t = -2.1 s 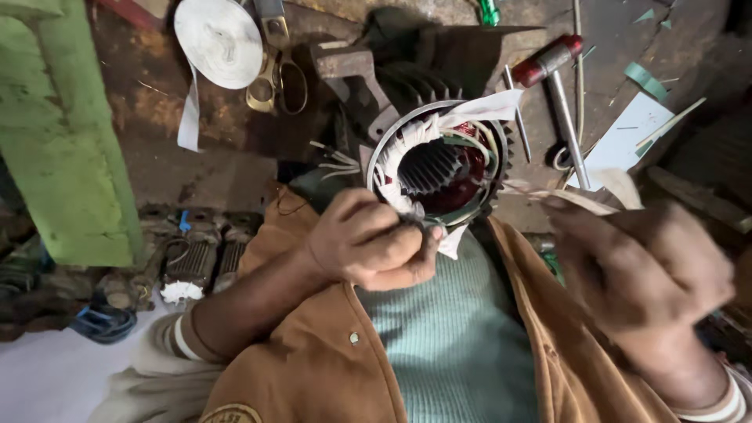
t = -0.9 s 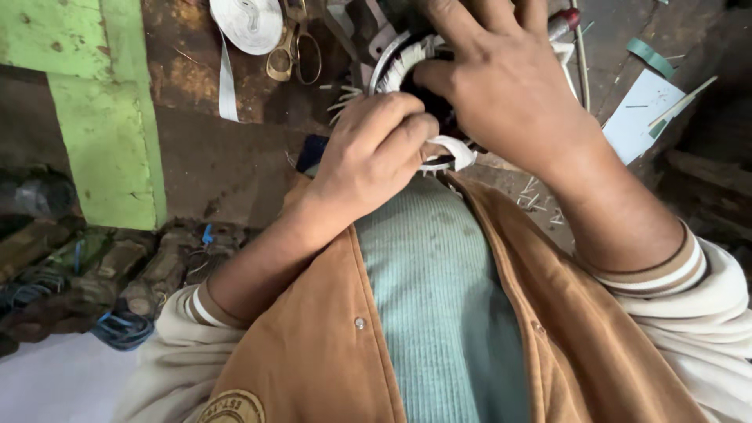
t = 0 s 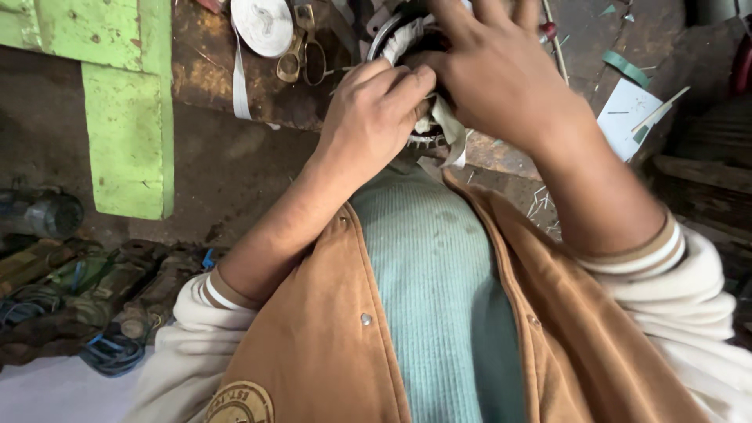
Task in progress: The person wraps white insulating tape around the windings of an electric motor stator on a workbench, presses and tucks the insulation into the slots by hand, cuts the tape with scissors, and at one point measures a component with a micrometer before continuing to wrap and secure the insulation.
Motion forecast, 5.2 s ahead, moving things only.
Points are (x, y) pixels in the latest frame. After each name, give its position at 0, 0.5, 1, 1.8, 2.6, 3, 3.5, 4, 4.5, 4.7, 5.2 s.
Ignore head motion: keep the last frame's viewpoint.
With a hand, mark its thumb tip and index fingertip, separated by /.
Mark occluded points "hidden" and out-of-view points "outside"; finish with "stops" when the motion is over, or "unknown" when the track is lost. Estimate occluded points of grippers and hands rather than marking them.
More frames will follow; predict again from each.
white cloth tape strip: (451, 132) (473, 95) (574, 290) (559, 244) (526, 254) (506, 245) (489, 224) (486, 174) (456, 137) (459, 139) (612, 99)
electric motor stator: (418, 73) (438, 71) (435, 73) (437, 71) (423, 65) (423, 65) (423, 65) (423, 65) (424, 61) (425, 64) (426, 73)
left hand: (423, 103)/(428, 76) (425, 102)/(428, 76) (450, 106)/(442, 82) (437, 130)/(436, 109) (446, 173)/(453, 157) (465, 180)/(472, 163) (449, 164)/(452, 136) (421, 131)/(415, 116) (431, 121)/(434, 111) (428, 125)/(425, 125) (430, 125)/(434, 114)
right hand: (456, 88)/(432, 76) (479, 197)/(477, 199) (685, 388)/(685, 366) (651, 349)/(582, 310) (606, 383)/(596, 351) (517, 209)/(516, 186) (468, 152)/(466, 139) (466, 125)/(465, 111) (461, 106)/(464, 80) (477, 118)/(478, 92) outside

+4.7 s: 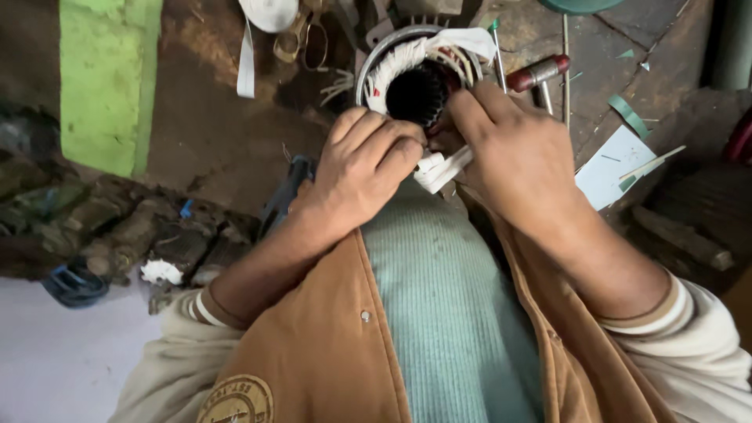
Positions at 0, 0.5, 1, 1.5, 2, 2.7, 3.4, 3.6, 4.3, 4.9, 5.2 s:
white cloth tape strip: (439, 170) (589, 175) (582, 293) (468, 192) (444, 179) (432, 155) (431, 164) (431, 159) (433, 161) stops
left hand: (411, 151)/(407, 151) (413, 151)/(418, 142) (410, 148)/(417, 144) (391, 142)/(408, 140) (396, 136)/(404, 136) (420, 136)/(430, 132) (431, 156)/(411, 177) (426, 153)/(405, 174) (429, 155)/(400, 169) (426, 152)/(407, 163) (423, 149)/(414, 160)
right hand: (464, 152)/(469, 128) outside/(663, 405) outside (595, 148)/(604, 146) (583, 64)/(597, 72) (517, 130)/(510, 116) (499, 130)/(477, 105) (488, 128)/(465, 100) (469, 123)/(450, 93) (476, 126)/(457, 97) (453, 112)/(427, 85)

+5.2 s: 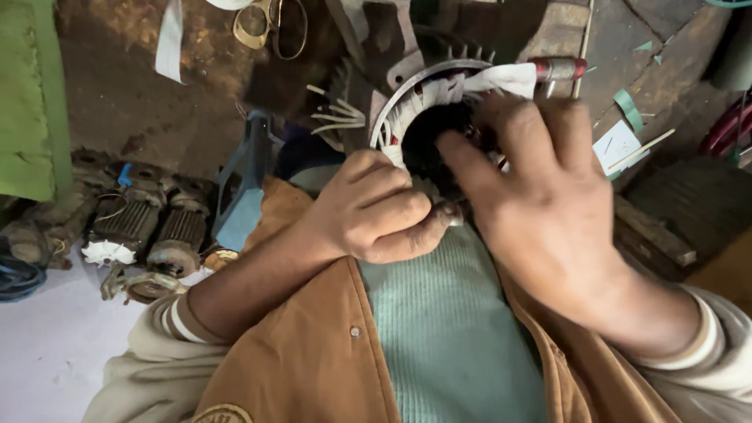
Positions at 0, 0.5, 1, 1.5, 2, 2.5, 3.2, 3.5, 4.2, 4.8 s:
white cloth tape strip: (455, 219) (448, 208) (451, 208) (449, 211) (451, 222) (453, 220) (477, 207) (468, 205) (443, 214) (451, 213)
electric motor stator: (442, 127) (440, 135) (449, 145) (447, 132) (446, 124) (447, 126) (449, 126) (447, 126) (442, 133) (433, 132)
left hand: (438, 197)/(429, 213) (430, 185)/(442, 184) (424, 181)/(443, 178) (438, 191)/(446, 194) (446, 202)/(431, 226) (446, 199)/(416, 216) (446, 195)/(450, 182) (439, 196)/(449, 192) (432, 203)/(431, 222) (441, 201)/(446, 209)
right hand: (480, 161)/(453, 127) (436, 152)/(433, 147) (492, 176)/(502, 170) (594, 140)/(592, 137) (489, 166)/(477, 143) (485, 171)/(477, 148) (493, 187)/(486, 164) (495, 216)/(495, 197) (495, 193)/(474, 160) (433, 142)/(437, 120)

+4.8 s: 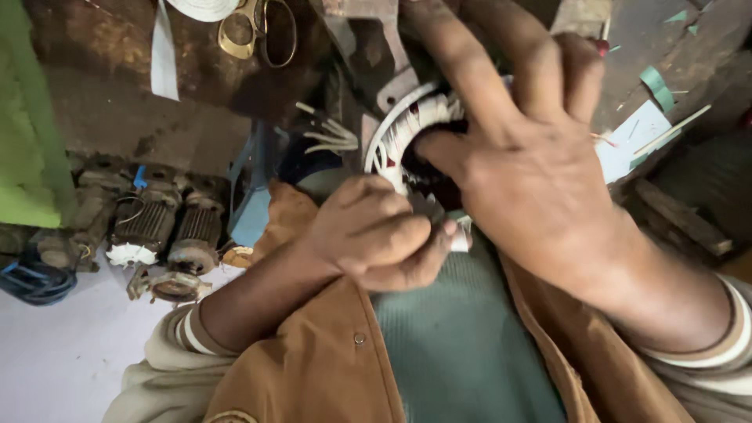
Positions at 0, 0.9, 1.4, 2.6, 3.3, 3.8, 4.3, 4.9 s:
white cloth tape strip: (459, 235) (461, 226) (469, 257) (479, 236) (466, 235) (467, 217) (482, 225) (539, 346)
electric motor stator: (437, 147) (453, 162) (455, 145) (439, 177) (438, 172) (440, 171) (437, 164) (444, 171)
left hand: (448, 220)/(454, 233) (443, 187)/(432, 179) (437, 151)/(435, 130) (434, 202)/(455, 189) (433, 197)/(461, 181) (436, 196)/(465, 179) (429, 186)/(462, 176) (473, 215)/(461, 191)
right hand: (438, 158)/(441, 132) (477, 158)/(464, 139) (453, 236)/(436, 223) (507, 227)/(561, 206) (489, 204)/(499, 203) (492, 200)/(505, 198) (429, 294)/(442, 294) (579, 405)/(586, 397)

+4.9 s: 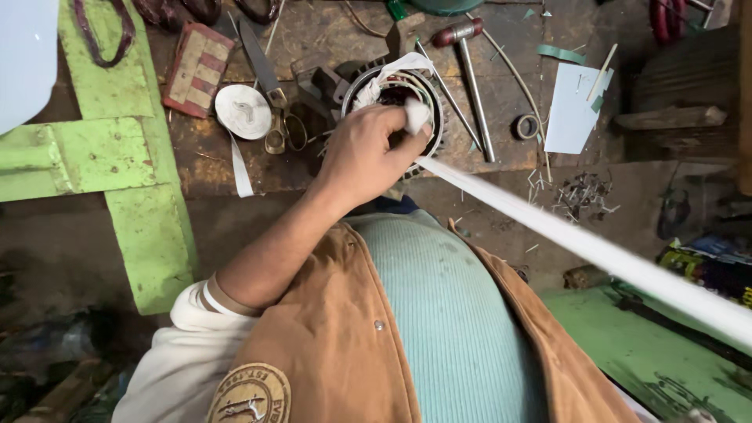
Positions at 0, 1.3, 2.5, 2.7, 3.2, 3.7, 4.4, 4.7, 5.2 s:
white cloth tape strip: (582, 243) (487, 178) (418, 163) (420, 164) (421, 168) (420, 169) (422, 172) (423, 176) (430, 185)
red-tipped mallet with metal handle: (465, 61) (465, 61) (471, 152) (603, 104) (478, 107) (557, 8) (534, 2) outside (447, 87)
electric motor stator: (392, 115) (419, 112) (397, 104) (399, 103) (400, 102) (400, 104) (402, 104) (403, 107) (414, 114)
left hand: (423, 130)/(413, 126) (441, 143)/(421, 133) (379, 162)/(407, 175) (383, 162)/(405, 179) (385, 162)/(406, 176) (383, 163)/(406, 177) (390, 166)/(411, 175) (391, 174)/(412, 181) (400, 182)/(418, 191)
right hand: (716, 325)/(720, 315) (546, 260)/(541, 244) (530, 156)/(501, 146) (539, 141)/(511, 130) (530, 123)/(502, 112) (567, 57)/(543, 41) (565, 51)/(530, 29) (553, 43)/(517, 9) (547, 93)/(503, 79)

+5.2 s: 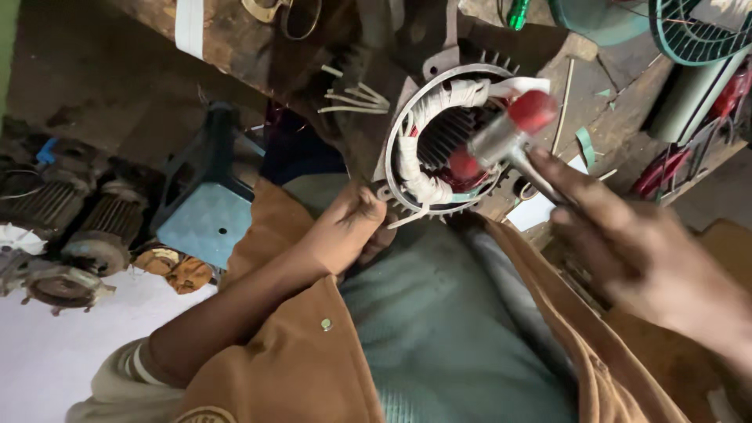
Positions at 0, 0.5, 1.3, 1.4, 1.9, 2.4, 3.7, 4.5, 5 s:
white cloth tape strip: (407, 219) (406, 219) (393, 183) (389, 181) (404, 218) (430, 233) (414, 285) (458, 206) (456, 259)
red-tipped mallet with metal handle: (511, 143) (581, 107) (545, 124) stops
electric motor stator: (454, 136) (453, 135) (444, 120) (452, 137) (470, 177) (471, 163) (476, 174) (481, 175) (473, 164)
left hand: (380, 194)/(387, 207) (379, 193)/(385, 213) (365, 153)/(370, 184) (364, 150)/(364, 186) (407, 246)/(383, 230) (460, 218)/(457, 180) (410, 293)/(430, 283) (428, 217)/(456, 186) (432, 214)/(450, 199)
right hand: (589, 238)/(571, 195) (572, 204)/(575, 141) (606, 69)/(639, 20) (599, 5)/outside (534, 231)/(519, 217) (462, 213)/(439, 229) (392, 255)/(416, 249) (452, 208)/(475, 207) (458, 313)/(458, 299)

